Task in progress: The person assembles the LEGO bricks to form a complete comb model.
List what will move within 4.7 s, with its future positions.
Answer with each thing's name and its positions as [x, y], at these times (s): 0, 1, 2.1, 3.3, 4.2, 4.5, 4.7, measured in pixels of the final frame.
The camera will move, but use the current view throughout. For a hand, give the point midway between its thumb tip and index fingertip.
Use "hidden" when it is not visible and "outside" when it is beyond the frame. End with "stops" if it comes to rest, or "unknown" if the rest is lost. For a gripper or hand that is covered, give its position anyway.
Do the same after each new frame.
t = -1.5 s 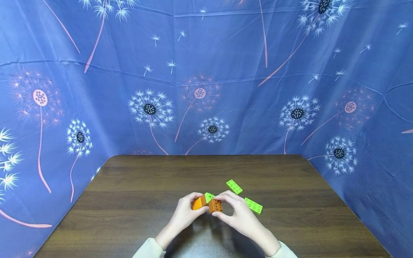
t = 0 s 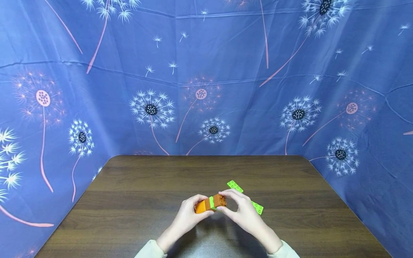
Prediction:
right hand: [221, 204] [222, 205] [222, 206] [225, 205] [234, 205] [238, 207] [242, 209]

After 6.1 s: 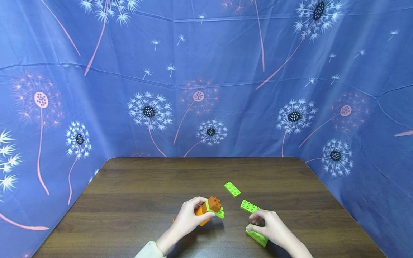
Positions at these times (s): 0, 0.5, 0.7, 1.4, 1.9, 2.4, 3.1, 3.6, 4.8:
long lime green LEGO brick: [257, 236] [257, 235] [257, 235] [257, 232] [256, 228] [253, 217] [247, 209] [243, 208] [227, 205]
right hand: [253, 226] [253, 231] [253, 233] [255, 235] [254, 230] [252, 219] [246, 210] [240, 207] [226, 206]

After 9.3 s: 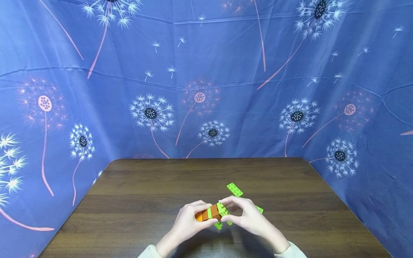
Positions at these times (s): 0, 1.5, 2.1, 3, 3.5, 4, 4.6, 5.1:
orange, brown and green LEGO assembly: [205, 215] [207, 216] [206, 216] [201, 219] [193, 220] [188, 220] [185, 218] [182, 217]
brown square LEGO brick: [215, 211] [215, 212] [213, 212] [208, 214] [200, 214] [195, 213] [191, 211] [188, 210]
long lime green LEGO brick: [224, 211] [224, 212] [222, 212] [218, 214] [210, 213] [205, 212] [201, 209] [197, 209]
left hand: [220, 217] [221, 216] [221, 218] [215, 220] [208, 220] [203, 219] [198, 217] [194, 215]
right hand: [224, 213] [222, 213] [221, 211] [218, 206] [218, 205] [216, 207] [214, 208] [213, 210]

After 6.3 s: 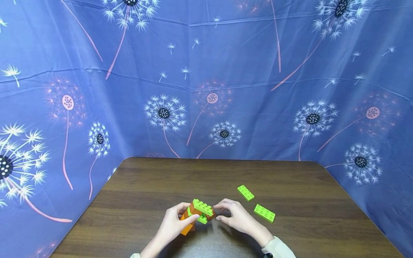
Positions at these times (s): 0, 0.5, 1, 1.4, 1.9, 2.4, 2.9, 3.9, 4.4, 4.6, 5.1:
orange, brown and green LEGO assembly: [188, 216] [187, 216] [185, 216] [185, 216] [188, 216] [191, 215] [196, 217] [199, 217] stops
brown square LEGO brick: [194, 209] [192, 209] [192, 209] [191, 209] [194, 209] [198, 209] [202, 210] [206, 211] [208, 212] stops
long lime green LEGO brick: [203, 207] [202, 208] [201, 208] [201, 208] [204, 208] [207, 208] [212, 209] [216, 211] stops
brown square LEGO brick: [212, 215] [212, 215] [211, 213] [211, 214] [214, 215] [218, 215] [226, 214] [235, 208] [234, 204] [234, 203] [230, 202]
left hand: [200, 214] [199, 214] [198, 214] [197, 215] [201, 215] [204, 214] [209, 216] [212, 216] [215, 217] stops
right hand: [219, 215] [216, 215] [213, 214] [211, 215] [215, 218] [219, 217] [227, 217] [235, 211] [236, 207] [235, 206] [232, 205]

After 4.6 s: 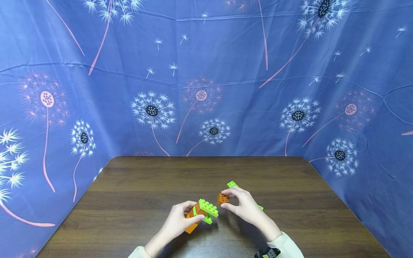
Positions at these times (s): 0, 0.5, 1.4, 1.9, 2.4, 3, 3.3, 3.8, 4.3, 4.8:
brown square LEGO brick: [223, 199] [220, 198] [211, 198] [210, 199] stops
right hand: [225, 201] [222, 201] [214, 201] [212, 202] [213, 202] [212, 203] [212, 203] [212, 205] stops

